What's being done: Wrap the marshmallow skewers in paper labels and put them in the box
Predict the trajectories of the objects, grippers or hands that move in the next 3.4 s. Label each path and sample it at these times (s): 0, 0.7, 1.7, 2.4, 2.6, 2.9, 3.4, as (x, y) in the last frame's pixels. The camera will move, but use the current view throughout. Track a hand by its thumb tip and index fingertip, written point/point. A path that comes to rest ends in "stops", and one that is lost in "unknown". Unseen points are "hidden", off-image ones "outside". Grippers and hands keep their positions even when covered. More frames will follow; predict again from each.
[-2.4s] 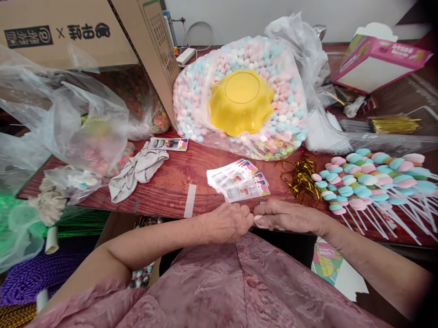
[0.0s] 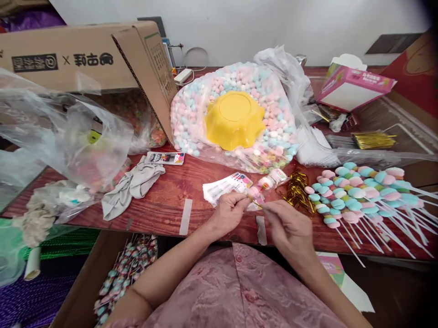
wrapped marshmallow skewer: (266, 184) (269, 190) (267, 197) (280, 206) (295, 253) (287, 290) (258, 241)
gold twist tie: (259, 204) hidden (245, 202) (254, 203) (259, 227) (261, 238) (250, 209)
left hand: (251, 200)/(247, 213) (252, 204)/(252, 214) (251, 209)/(248, 224) (256, 215)/(246, 227) (262, 240)/(251, 248) (257, 262)/(247, 261) (254, 225)/(246, 229)
right hand: (268, 211)/(258, 207) (258, 206)/(268, 184) (254, 212)/(264, 187) (254, 221)/(259, 226) (261, 241)/(263, 241) (278, 271)/(252, 256) (257, 221)/(254, 225)

